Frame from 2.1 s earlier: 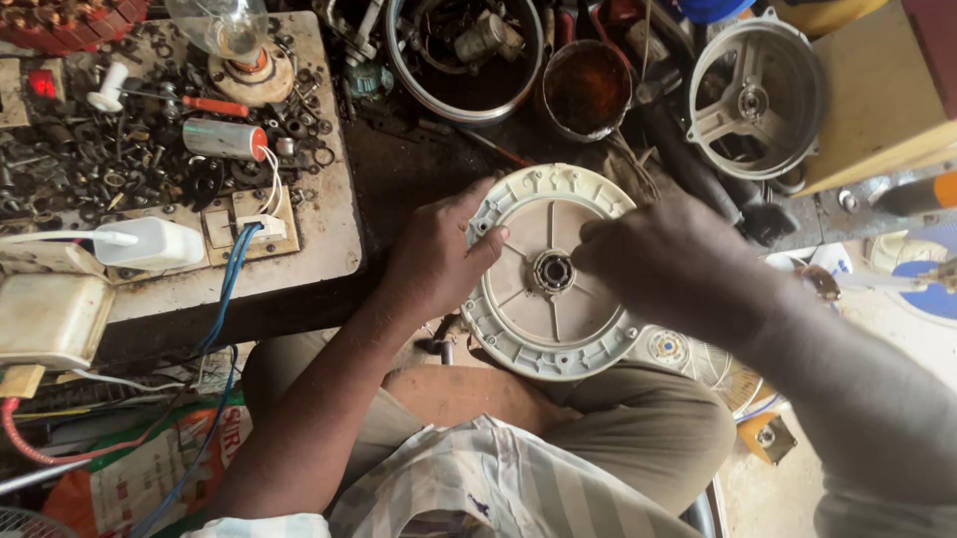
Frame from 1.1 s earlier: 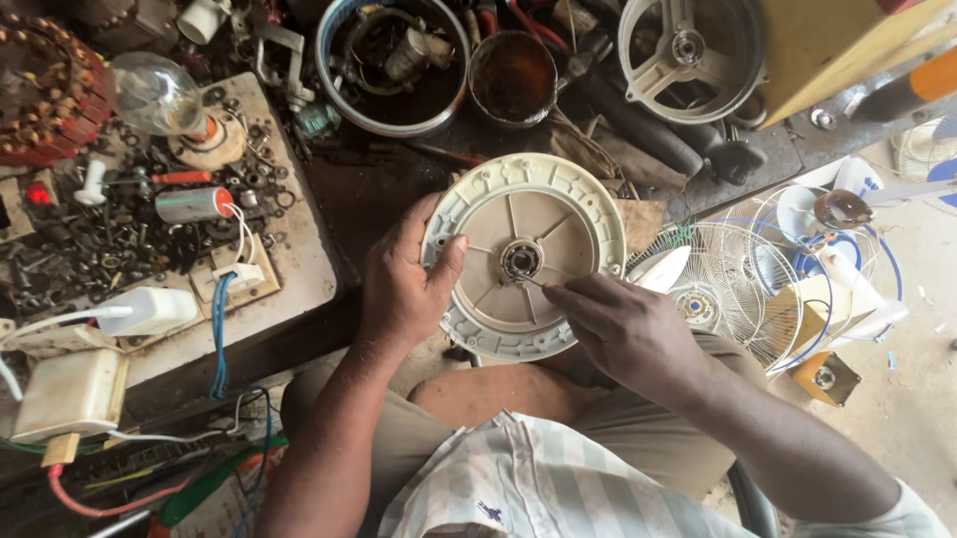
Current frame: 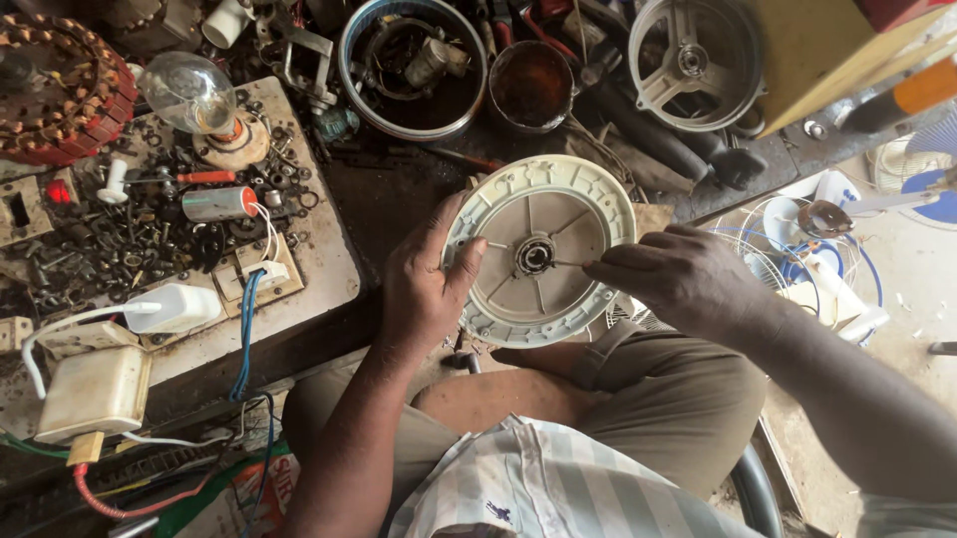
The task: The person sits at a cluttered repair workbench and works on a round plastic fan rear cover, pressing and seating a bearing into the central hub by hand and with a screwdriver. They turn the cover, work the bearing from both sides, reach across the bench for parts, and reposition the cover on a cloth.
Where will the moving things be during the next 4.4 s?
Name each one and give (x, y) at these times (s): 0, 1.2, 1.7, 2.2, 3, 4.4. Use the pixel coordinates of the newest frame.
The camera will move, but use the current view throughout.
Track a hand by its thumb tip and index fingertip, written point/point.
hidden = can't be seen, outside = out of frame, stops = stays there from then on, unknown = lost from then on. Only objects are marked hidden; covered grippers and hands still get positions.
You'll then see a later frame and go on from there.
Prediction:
round cream fan cover: (537, 253) (530, 253) (528, 253) (527, 253) (524, 251) (511, 258)
thin applicator stick: (568, 265) (544, 279) (537, 277) (525, 278) (520, 282) hidden
left hand: (481, 241)/(463, 192) (470, 239)/(453, 193) (466, 240)/(450, 194) (465, 241)/(446, 191) (463, 239)/(446, 190) (456, 241)/(437, 201)
right hand: (637, 293)/(588, 265) (577, 300)/(556, 282) (574, 308)/(547, 280) (552, 312)/(529, 277) (527, 326)/(515, 286) (607, 52)/outside

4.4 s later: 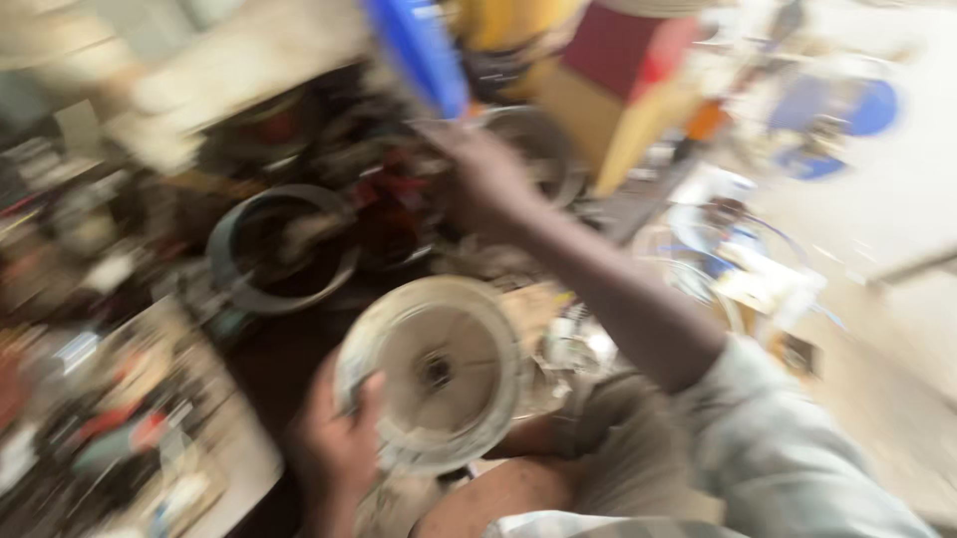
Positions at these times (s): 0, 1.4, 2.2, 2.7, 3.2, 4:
orange oil bottle with red nozzle: (700, 126) (673, 169) (508, 304) (502, 304) stops
left hand: (376, 377)/(349, 347) (373, 366)/(339, 335) (388, 350)/(355, 319) stops
right hand: (445, 183)/(412, 117) (634, 193)/(643, 159) (493, 331)/(477, 318) (484, 328)/(469, 317) stops

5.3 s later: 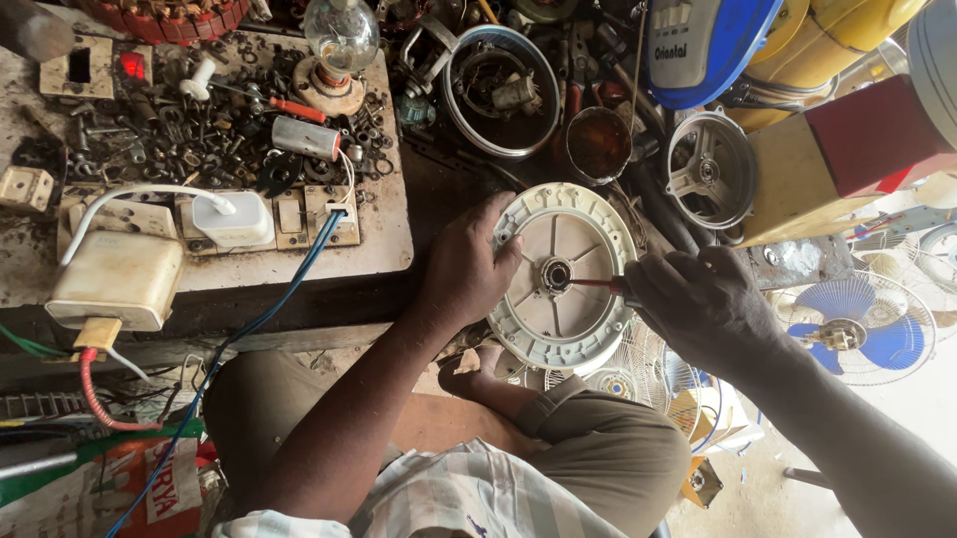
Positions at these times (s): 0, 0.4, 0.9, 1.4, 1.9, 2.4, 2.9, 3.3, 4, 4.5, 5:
round cream fan cover: (558, 275) (558, 275) (557, 276) (557, 277) (539, 277) (545, 282) (553, 283) (549, 284) (550, 278) stops
orange oil bottle with red nozzle: (637, 287) (626, 285) (627, 273) (632, 277) (686, 308) hidden hidden hidden hidden hidden hidden
left hand: (518, 237)/(506, 194) (518, 237)/(507, 193) (518, 238)/(506, 194) (512, 242)/(505, 197) (492, 240)/(490, 199) (492, 244)/(487, 206) (492, 251)/(485, 210) (490, 244)/(484, 211) (491, 237)/(487, 208) stops
right hand: (624, 295)/(630, 279) (609, 294)/(614, 276) (616, 281)/(619, 261) (624, 286)/(633, 271) (745, 295)/(782, 279) unknown

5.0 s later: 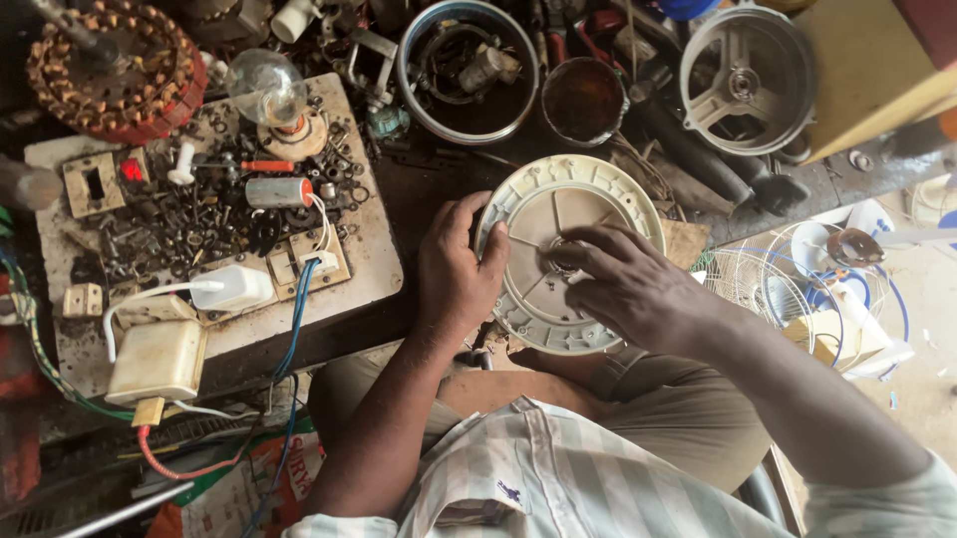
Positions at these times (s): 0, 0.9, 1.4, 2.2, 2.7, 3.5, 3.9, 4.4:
round cream fan cover: (568, 254) (569, 255) (564, 257) (503, 252) (535, 249) (530, 250) (534, 246) (543, 240)
left hand: (499, 224)/(487, 195) (502, 223)/(490, 196) (495, 226)/(485, 201) (443, 222)/(445, 201) (461, 217)/(453, 193) (455, 216)/(447, 190) (458, 210)/(449, 185) (464, 205)/(456, 183)
right hand: (577, 314)/(563, 299) (578, 308)/(549, 286) (572, 315)/(545, 296) outside (663, 317)/(658, 300) (566, 292)/(567, 268) (563, 293)/(566, 268) (560, 294)/(560, 284)

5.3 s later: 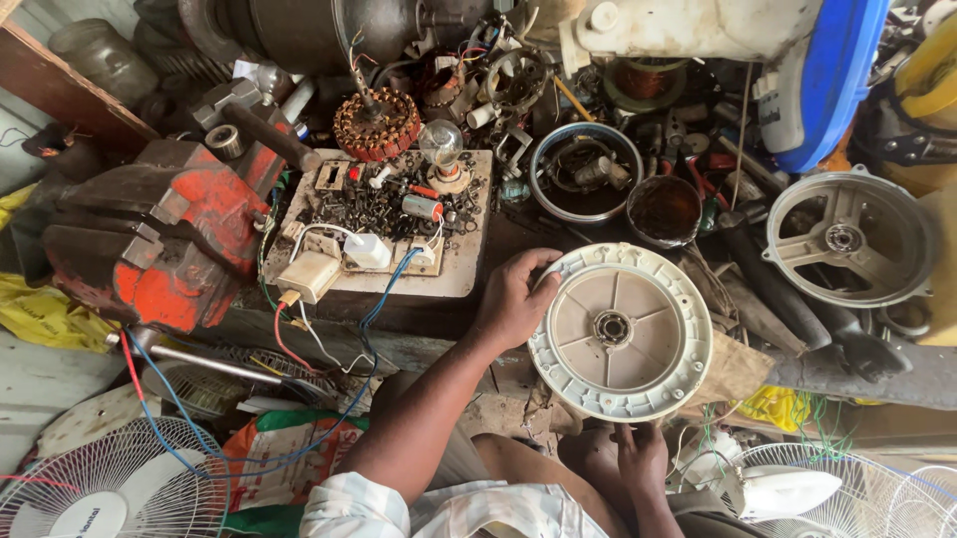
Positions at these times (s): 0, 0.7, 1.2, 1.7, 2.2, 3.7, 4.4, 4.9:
round cream fan cover: (618, 330) (617, 338) (617, 338) (617, 338) (617, 338) (620, 335) (610, 302) (608, 271)
left hand: (556, 274)/(557, 257) (356, 92)/(296, 31) (371, 119)/(345, 69) (369, 117)/(343, 65) (370, 110)/(351, 64) (573, 290)/(560, 277) (565, 260)/(555, 243) (519, 279)/(515, 254)
right hand: (613, 400)/(619, 397) (603, 410)/(604, 403) (597, 410)/(598, 401) (596, 416)/(599, 405) (593, 419)/(597, 406) (642, 460)/(656, 433) (600, 449)/(625, 411) (680, 299)/(690, 275)

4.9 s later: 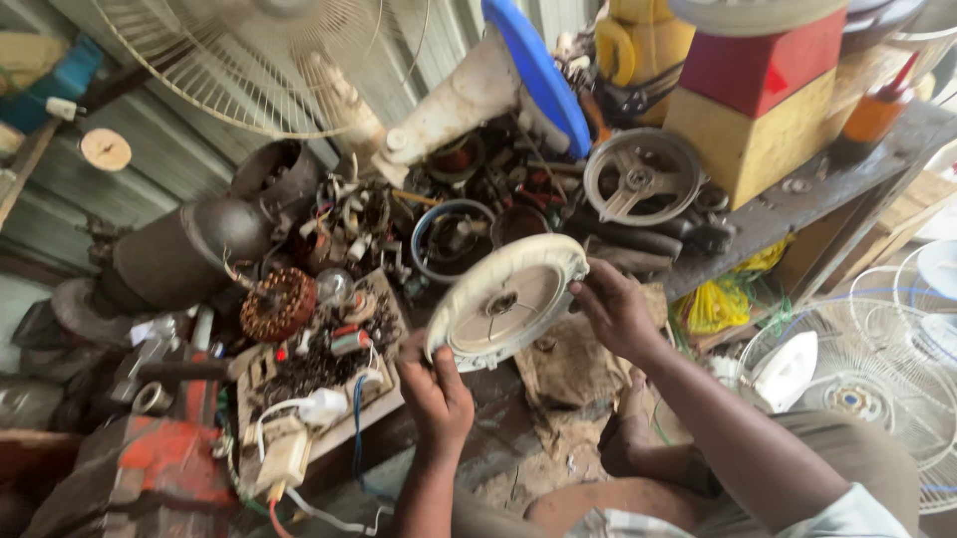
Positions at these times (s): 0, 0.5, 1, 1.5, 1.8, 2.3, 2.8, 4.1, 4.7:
round cream fan cover: (504, 302) (531, 307) (528, 304) (522, 299) (528, 286) (532, 310) (538, 293) (511, 297) (518, 299)
left hand: (446, 351)/(433, 335) (465, 354)/(463, 339) (461, 354)/(458, 334) (460, 354)/(455, 336) (487, 351)/(485, 336) (501, 352)/(476, 321) (490, 347)/(490, 336) (476, 352)/(473, 345) (480, 352)/(480, 342)
right hand: (571, 287)/(567, 266) (586, 281)/(579, 269) (588, 288)/(586, 277) (575, 286)/(578, 270) (582, 242)/(581, 230) (532, 275)/(496, 257) (587, 267)/(605, 235) (579, 307)/(580, 274) (588, 309)/(587, 274)

